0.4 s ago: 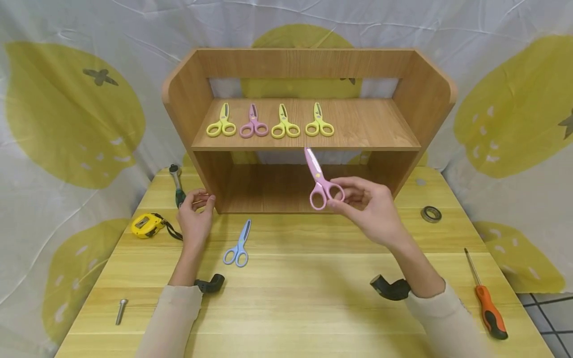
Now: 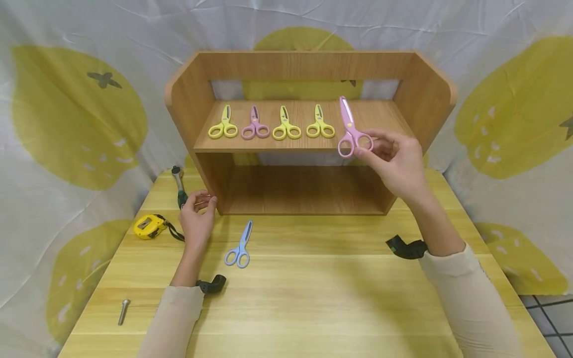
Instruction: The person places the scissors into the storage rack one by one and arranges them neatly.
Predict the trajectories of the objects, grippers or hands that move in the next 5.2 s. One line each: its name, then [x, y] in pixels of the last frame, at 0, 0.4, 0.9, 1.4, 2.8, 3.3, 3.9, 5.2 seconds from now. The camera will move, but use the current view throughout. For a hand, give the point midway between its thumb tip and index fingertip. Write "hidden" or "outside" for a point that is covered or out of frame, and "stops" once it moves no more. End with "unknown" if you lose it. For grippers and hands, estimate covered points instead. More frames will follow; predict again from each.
pink scissors: [351, 129] [354, 117] [350, 122] stops
right hand: [353, 143] [353, 124] [349, 127] [355, 122] [257, 237] [238, 253] [234, 258] [250, 248]

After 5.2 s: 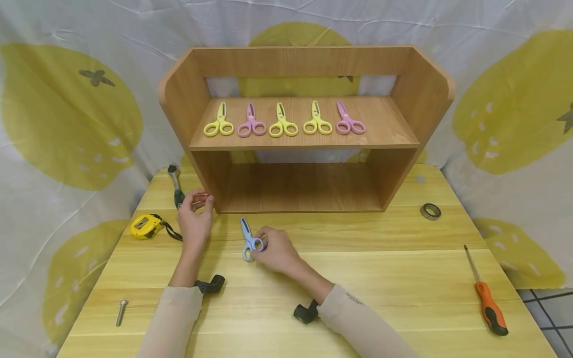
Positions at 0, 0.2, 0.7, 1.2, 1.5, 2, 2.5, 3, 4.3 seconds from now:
blue scissors: [250, 241] [257, 239] [284, 220] [338, 168] [373, 133] [386, 118] [381, 122] stops
left hand: [202, 194] [202, 194] [202, 194] [202, 194] [202, 194] [202, 194] [202, 195] [203, 197] [266, 206]
right hand: [248, 247] [255, 244] [285, 228] [344, 180] [376, 143] [388, 124] [381, 127] [385, 128] [316, 201]

